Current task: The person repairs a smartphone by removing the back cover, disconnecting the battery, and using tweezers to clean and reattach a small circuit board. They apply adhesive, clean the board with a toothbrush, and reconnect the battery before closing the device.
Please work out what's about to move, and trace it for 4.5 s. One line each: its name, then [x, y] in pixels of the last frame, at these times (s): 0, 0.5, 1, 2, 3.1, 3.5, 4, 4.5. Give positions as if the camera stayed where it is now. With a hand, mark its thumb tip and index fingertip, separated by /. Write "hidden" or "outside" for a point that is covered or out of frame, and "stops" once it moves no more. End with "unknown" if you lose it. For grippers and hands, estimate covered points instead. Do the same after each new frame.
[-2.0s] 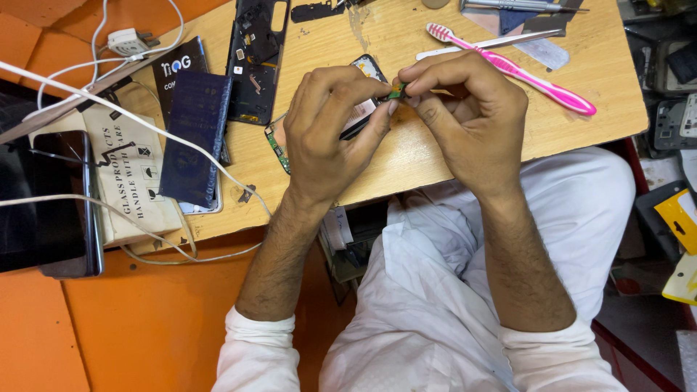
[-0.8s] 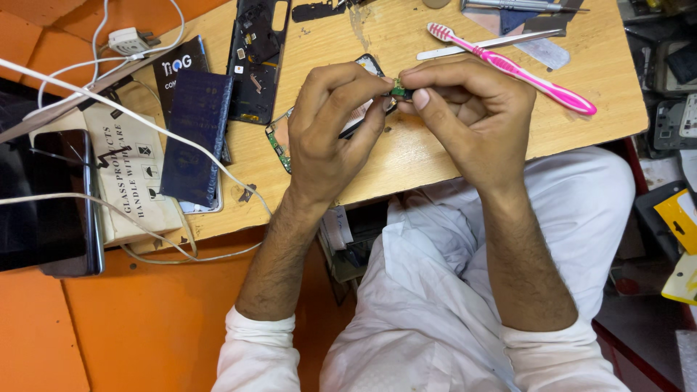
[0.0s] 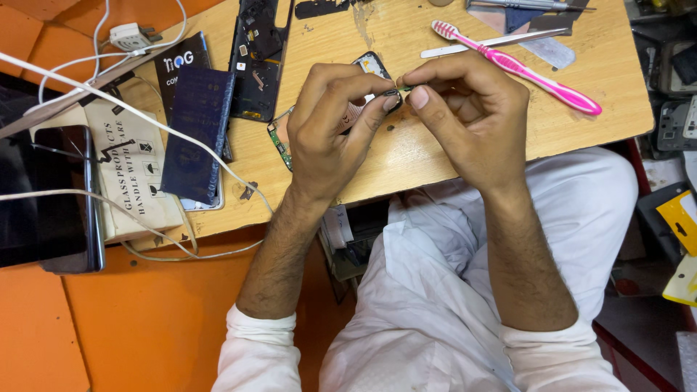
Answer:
small green circuit board: [401, 89] [399, 82] [411, 68] [399, 88] [396, 86] [395, 85] [403, 81] [413, 79]
opened smartphone: [329, 111] [329, 111] [351, 124] [328, 122] [328, 117] [329, 116] [328, 115] [338, 114]
left hand: [393, 100]/[382, 84] [404, 101]/[386, 70] [402, 136]/[399, 92] [386, 122]/[377, 96] [373, 116]/[366, 106] [382, 125]/[350, 66] [393, 129]/[341, 59] [400, 129]/[376, 77]
right hand: [416, 92]/[417, 79] [420, 92]/[426, 77] [431, 79]/[440, 72] [401, 94]/[406, 84] [407, 92]/[401, 83] [401, 88]/[403, 78] [402, 95]/[402, 67] [414, 94]/[410, 63]

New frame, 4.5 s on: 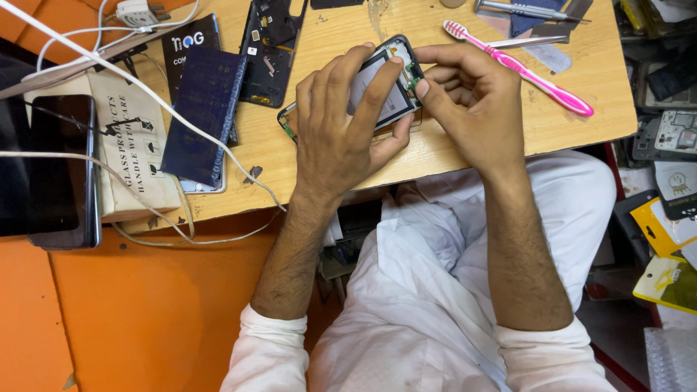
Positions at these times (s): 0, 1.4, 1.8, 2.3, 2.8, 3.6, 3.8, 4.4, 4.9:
opened smartphone: [352, 94] [353, 96] [354, 97] [358, 107] [358, 109] [366, 123] stops
small black plastic cover piece: [336, 3] [336, 3] [336, 3] [336, 3] [336, 3] [338, 4] outside [454, 74] [457, 74]
left hand: [404, 115]/[391, 61] [403, 114]/[394, 80] [404, 112]/[395, 82] [405, 123]/[390, 85] [411, 125]/[395, 89] [328, 8]/outside outside [426, 76]/[438, 61] [419, 67]/[422, 47]
right hand: [420, 83]/[419, 53] [409, 88]/[413, 54] [412, 90]/[417, 63] [420, 75]/[423, 57] [435, 71]/[437, 70] [464, 71]/[463, 70] [467, 71]/[464, 67] [497, 66]/[461, 58] [500, 68]/[455, 64]

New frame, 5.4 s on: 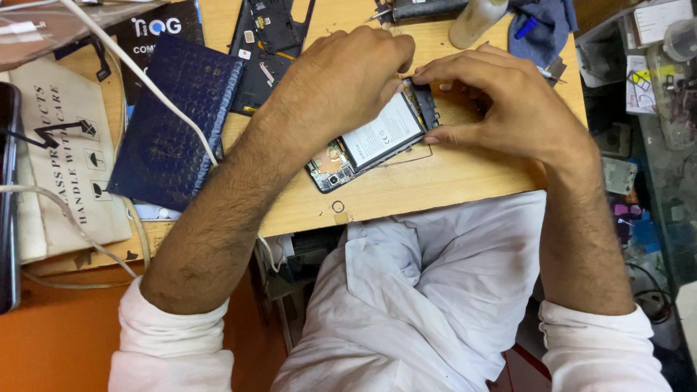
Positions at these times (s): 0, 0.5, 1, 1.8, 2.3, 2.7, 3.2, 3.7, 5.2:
small black plastic cover piece: [425, 105] [413, 100] [412, 101] [414, 107] [425, 134] [424, 112] [424, 124] [428, 125] [444, 136]
pink and white toothbrush: [529, 130] [529, 130] [515, 122] [493, 111] [500, 86] [510, 91] stops
silver precision screwdriver: [541, 72] [541, 72] [541, 72] [541, 72] [518, 72] [536, 49] [453, 41] [442, 54] [435, 63]
left hand: [397, 83]/[395, 59] [385, 105]/[384, 62] [384, 105]/[383, 63] [403, 106]/[397, 75] [406, 159]/[426, 120] [405, 160]/[418, 130] [393, 175]/[422, 144] [396, 175]/[417, 146] [393, 180]/[434, 149]
right hand: [429, 143]/[425, 78] [426, 137]/[410, 81] [423, 114]/[412, 91] [498, 107]/[509, 87] [518, 81]/[527, 62] [533, 41]/[542, 27] [444, 61]/outside [435, 71]/[490, 2] [442, 74]/[490, 28]

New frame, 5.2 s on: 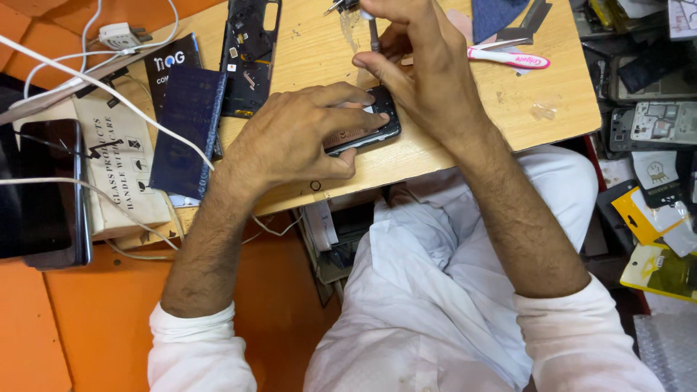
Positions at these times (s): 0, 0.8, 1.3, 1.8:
silver precision screwdriver: [375, 46] [402, 167] [400, 166] [496, 123]
left hand: [346, 157]/[378, 123] [346, 154]/[379, 113] [342, 155]/[374, 116] [378, 143]/[379, 116]
right hand: [360, 55]/[372, 5] [390, 167]/[395, 144] [387, 148]/[395, 143] [526, 76]/[490, 54]

